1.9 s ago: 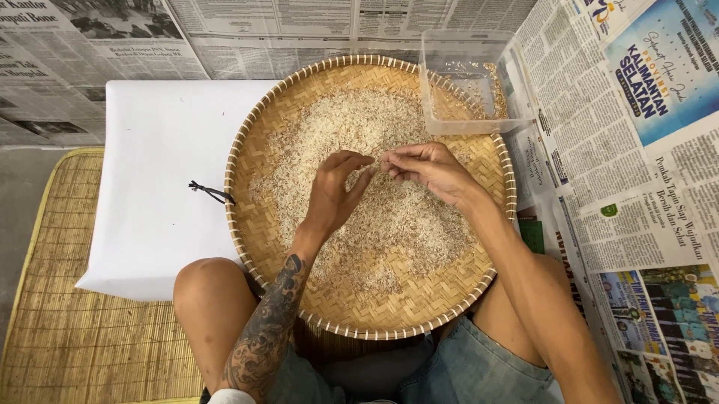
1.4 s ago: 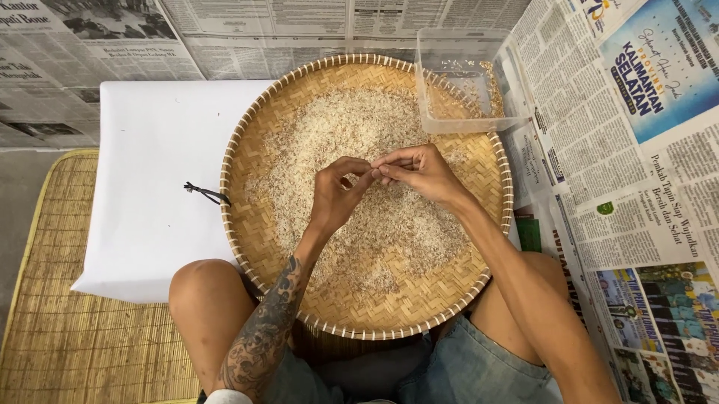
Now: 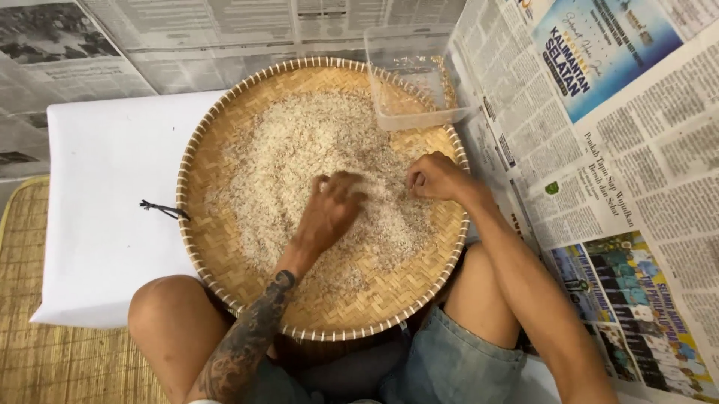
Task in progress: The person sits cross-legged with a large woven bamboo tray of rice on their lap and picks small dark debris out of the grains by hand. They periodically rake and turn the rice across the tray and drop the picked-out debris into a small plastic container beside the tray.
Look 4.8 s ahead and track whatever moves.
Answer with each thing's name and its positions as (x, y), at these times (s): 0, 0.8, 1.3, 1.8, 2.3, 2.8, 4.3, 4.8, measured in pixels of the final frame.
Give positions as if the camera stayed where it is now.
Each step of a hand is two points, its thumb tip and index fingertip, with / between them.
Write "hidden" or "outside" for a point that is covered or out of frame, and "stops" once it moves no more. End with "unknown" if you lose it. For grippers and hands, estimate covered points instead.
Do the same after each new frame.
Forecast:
left hand: (365, 204)/(367, 194) (349, 185)/(351, 178) (359, 187)/(354, 184) (349, 184)/(349, 179) (341, 178)/(341, 176) (336, 180)/(340, 174) (322, 182)/(324, 172) (324, 172)/(326, 164)
right hand: (416, 195)/(410, 192) (388, 170)/(376, 164) (371, 180)/(359, 174) (363, 181)/(351, 171) (364, 183)/(352, 170) (356, 167)/(343, 173) (357, 152)/(344, 151) (353, 160)/(336, 158)

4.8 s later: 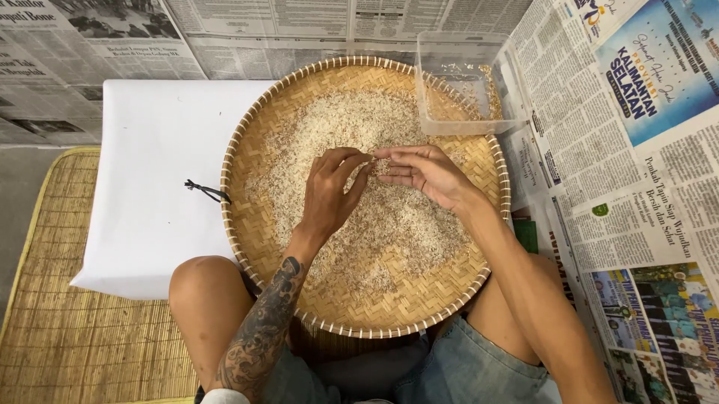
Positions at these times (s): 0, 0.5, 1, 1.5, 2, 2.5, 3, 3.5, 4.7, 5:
left hand: (366, 167)/(370, 160) (365, 165)/(369, 157) (367, 167)/(371, 159) (376, 181)/(379, 178) (359, 176)/(363, 162) (359, 175)/(359, 162) (360, 181)/(364, 165) (368, 173)/(374, 165) (371, 165)/(373, 164) (378, 168)/(381, 167)
right hand: (397, 158)/(379, 155) (389, 166)/(379, 160) (400, 155)/(389, 152) (396, 160)/(384, 158) (395, 163)/(389, 161) (445, 107)/(437, 89) (422, 173)/(413, 168) (406, 161)/(401, 155) (391, 171)/(387, 166) (389, 173)/(385, 171)

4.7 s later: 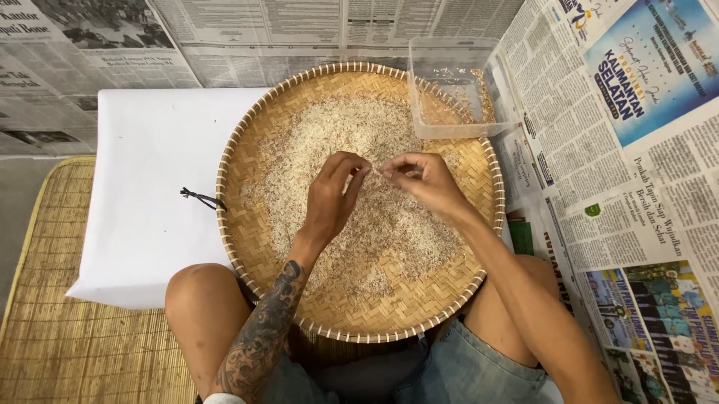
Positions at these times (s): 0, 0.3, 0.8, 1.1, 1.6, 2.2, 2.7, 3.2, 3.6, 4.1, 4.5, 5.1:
pile of rice grains: (357, 189) (357, 189) (357, 189) (357, 189) (357, 189) (353, 193) (360, 199) (367, 205) (375, 213) (368, 203) (379, 206) (356, 194)
left hand: (365, 168)/(368, 168) (372, 172)/(375, 171) (373, 174)/(377, 174) (367, 169)/(369, 168) (374, 174)/(372, 166) (424, 252)/(431, 218) (349, 193)/(332, 165) (359, 216)/(357, 212) (369, 240)/(360, 223) (412, 238)/(409, 199) (377, 221)/(373, 190) (358, 149)/(339, 125)
right hand: (385, 175)/(381, 170) (383, 177)/(379, 174) (386, 179)/(382, 180) (394, 164)/(387, 167) (384, 175)/(379, 176) (421, 137)/(418, 142) (409, 181)/(407, 189) (386, 221)/(385, 213) (386, 219)/(382, 215) (401, 199)/(400, 192) (401, 180)/(403, 161) (386, 197)/(377, 182)

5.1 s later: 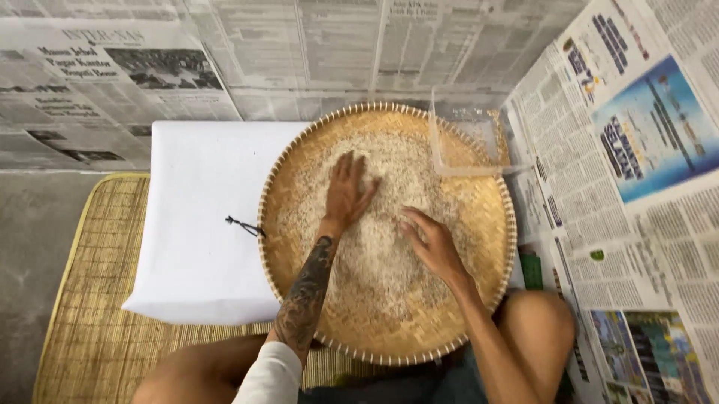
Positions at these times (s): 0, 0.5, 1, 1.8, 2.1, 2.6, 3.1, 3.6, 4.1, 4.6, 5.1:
pile of rice grains: (380, 222) (372, 213) (387, 219) (379, 210) (379, 212) (380, 214) (378, 210) (378, 209) (379, 213) (377, 211) (372, 200)
left hand: (381, 179)/(365, 156) (425, 231)/(430, 203) (360, 238)/(343, 212) (424, 229)/(419, 201) (382, 205)/(373, 184) (355, 186)/(338, 166) (408, 234)/(409, 217) (343, 158)/(340, 146) (335, 196)/(334, 181) (331, 175)/(340, 164) (347, 139)/(335, 119)
right hand: (407, 227)/(400, 212) (432, 214)/(429, 202) (429, 239)/(434, 224) (431, 215)/(437, 197) (406, 217)/(419, 195) (400, 228)/(397, 207) (382, 141)/(385, 129) (383, 228)/(370, 224) (447, 195)/(445, 185) (386, 173)/(377, 167) (350, 122)/(352, 107)

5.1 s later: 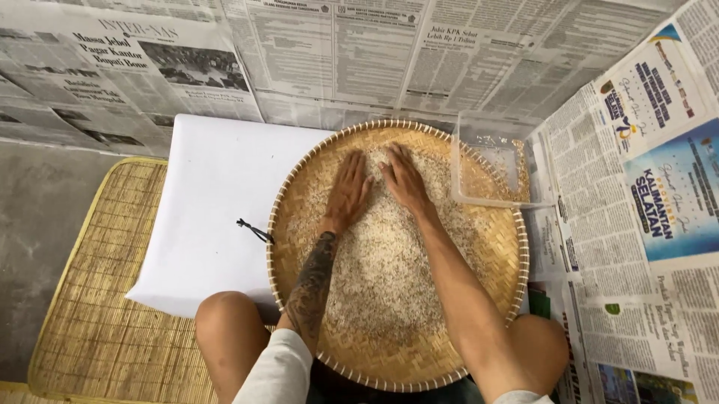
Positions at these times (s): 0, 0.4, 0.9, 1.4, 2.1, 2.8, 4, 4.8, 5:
pile of rice grains: (389, 238) (389, 235) (392, 246) (401, 264) stops
left hand: (375, 176)/(366, 154) (348, 170)/(372, 178) (351, 207)/(375, 208) (362, 242)/(386, 231) (395, 253)/(412, 234) (395, 262)/(404, 240) (414, 244)/(446, 249) (384, 259)/(389, 253) (388, 259)/(392, 254)
right hand: (380, 160)/(384, 146) (409, 161)/(390, 167) (403, 194)/(383, 204) (431, 239)/(410, 232) (447, 250)/(417, 227) (436, 265)/(429, 240) (485, 304)/(471, 283) (442, 259)/(439, 252) (437, 255)/(434, 252)

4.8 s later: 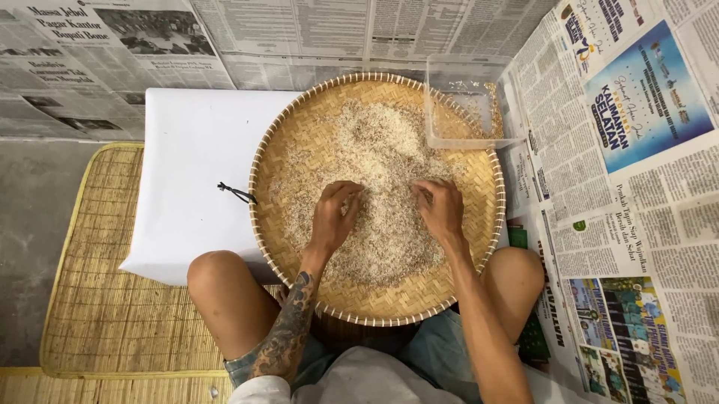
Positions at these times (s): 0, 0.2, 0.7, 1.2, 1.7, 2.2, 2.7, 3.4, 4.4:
left hand: (360, 196)/(364, 189) (363, 196)/(367, 190) (396, 194)/(401, 186) (402, 203)/(406, 200) (392, 193)/(394, 192) (364, 197)/(370, 184) (348, 206)/(349, 194) (404, 199)/(407, 187) (377, 206)/(362, 183)
right hand: (416, 191)/(413, 185) (411, 189)/(408, 186) (417, 192)/(413, 189) (409, 209)/(407, 206) (412, 196)/(408, 197) (405, 215)/(404, 205) (409, 164)/(412, 166) (418, 192)/(411, 191) (470, 98)/(466, 97)

